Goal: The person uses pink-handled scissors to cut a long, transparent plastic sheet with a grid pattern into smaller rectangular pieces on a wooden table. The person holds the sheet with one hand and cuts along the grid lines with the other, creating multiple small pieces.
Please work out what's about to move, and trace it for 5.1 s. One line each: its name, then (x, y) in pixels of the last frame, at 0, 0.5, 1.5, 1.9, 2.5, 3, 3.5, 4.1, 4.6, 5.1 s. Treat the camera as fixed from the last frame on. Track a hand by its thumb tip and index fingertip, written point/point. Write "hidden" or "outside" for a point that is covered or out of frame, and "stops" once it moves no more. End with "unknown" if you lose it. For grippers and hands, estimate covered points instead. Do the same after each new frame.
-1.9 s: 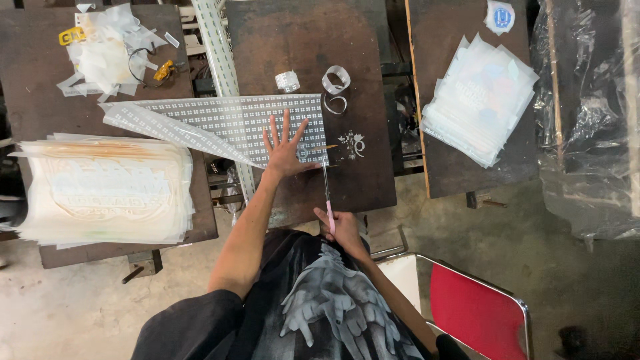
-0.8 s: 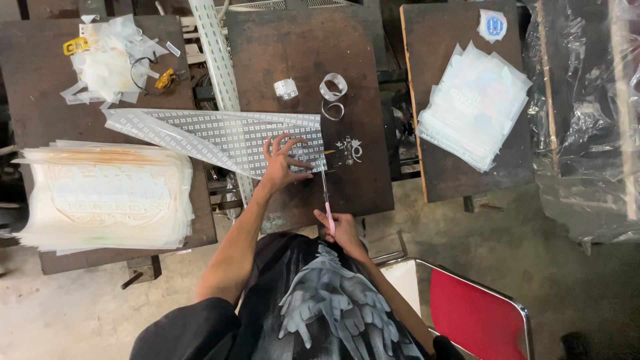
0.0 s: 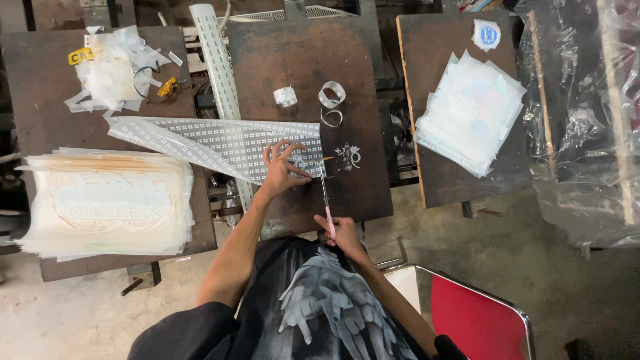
pink-handled scissors: (327, 208) (327, 206) (326, 199) (325, 199) (324, 195) (322, 194) (323, 190) (322, 189) stops
right hand: (313, 219)/(322, 230) (312, 214)/(323, 227) (313, 207)/(325, 220) (310, 208)/(324, 222) (310, 200)/(323, 216) (308, 201)/(318, 215) (308, 197)/(319, 211) (309, 195)/(320, 209) stops

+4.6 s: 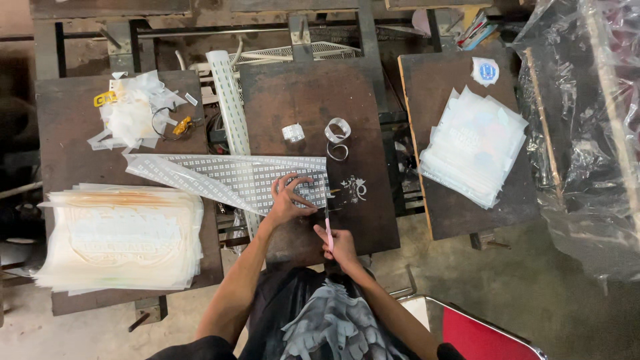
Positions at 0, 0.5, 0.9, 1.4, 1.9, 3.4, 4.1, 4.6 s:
pink-handled scissors: (327, 221) (329, 220) (329, 216) (329, 214) (329, 213) (327, 206) (327, 204) (327, 201)
left hand: (318, 212)/(318, 206) (318, 211)/(318, 206) (319, 210)/(319, 205) (309, 202)/(307, 160) (309, 203)/(310, 152) stops
right hand: (312, 227)/(322, 242) (313, 227)/(324, 241) (314, 226)/(327, 239) (315, 223)/(328, 237) (315, 222)/(328, 237) (313, 216)/(326, 230) (312, 212)/(323, 227) (313, 210)/(325, 223)

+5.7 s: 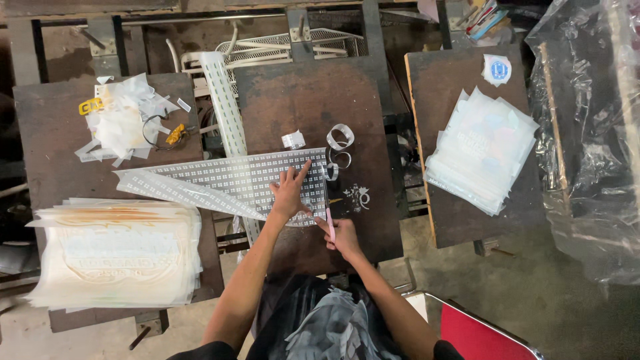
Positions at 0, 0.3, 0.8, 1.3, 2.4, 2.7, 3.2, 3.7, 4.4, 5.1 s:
pink-handled scissors: (328, 210) (328, 210) (328, 207) (328, 203) (325, 198) (325, 198) (326, 194) (326, 190) (326, 188) (326, 184)
right hand: (312, 218)/(325, 233) (313, 217)/(326, 232) (314, 215)/(326, 230) (312, 208)/(324, 224) (309, 204)/(322, 218) (311, 205)/(323, 218) (309, 198)/(322, 215) (312, 195)/(325, 210) stops

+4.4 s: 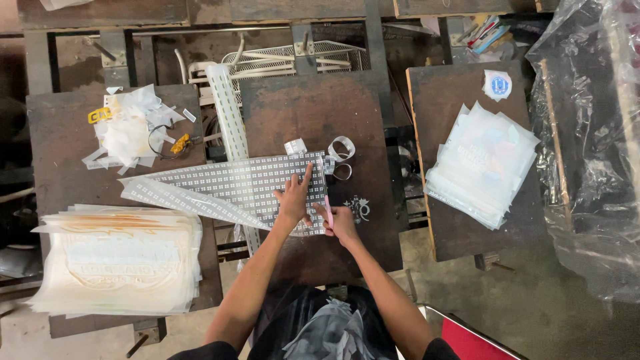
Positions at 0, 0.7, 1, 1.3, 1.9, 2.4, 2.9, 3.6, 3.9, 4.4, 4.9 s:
pink-handled scissors: (327, 199) (327, 195) (346, 219) (354, 265) (332, 280) (331, 277) (331, 277) (330, 277) (330, 275) (330, 275) (330, 270)
transparent grid-patterned plastic sheet: (238, 188) (238, 188) (241, 196) (240, 203) (236, 206) stops
left hand: (307, 226)/(310, 164) (307, 224)/(310, 165) (312, 224)/(313, 184) (319, 233)/(311, 194) (321, 236)/(309, 195) (321, 237)/(309, 196) (321, 236)/(309, 195) (321, 235)/(308, 195) (321, 235)/(308, 195) (320, 235)/(308, 195) (316, 228)/(308, 195)
right hand: (312, 206)/(323, 220) (311, 202)/(324, 216) (331, 230)/(346, 245) (345, 271)/(350, 295) (320, 287)/(328, 308) (317, 284)/(328, 304) (317, 284)/(329, 303) (313, 287)/(326, 305) (314, 281)/(327, 300) (313, 284)/(328, 301) (314, 277)/(327, 294)

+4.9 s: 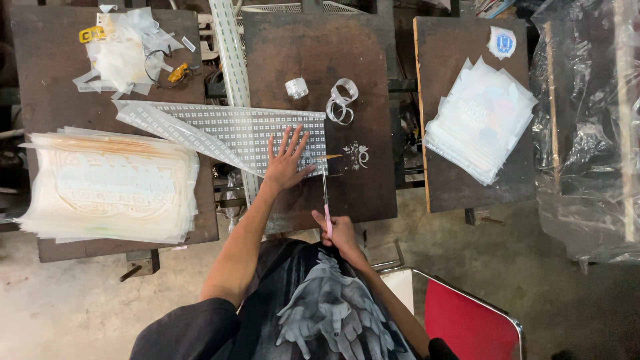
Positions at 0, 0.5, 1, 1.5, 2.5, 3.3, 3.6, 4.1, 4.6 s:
pink-handled scissors: (327, 208) (326, 206) (325, 204) (327, 200) (326, 197) (324, 194) (324, 191) stops
right hand: (311, 213)/(323, 231) (311, 211)/(322, 229) (309, 211)/(322, 229) (312, 207)/(324, 224) (311, 204)/(322, 221) (307, 200)/(319, 217) (308, 197)/(320, 213) stops

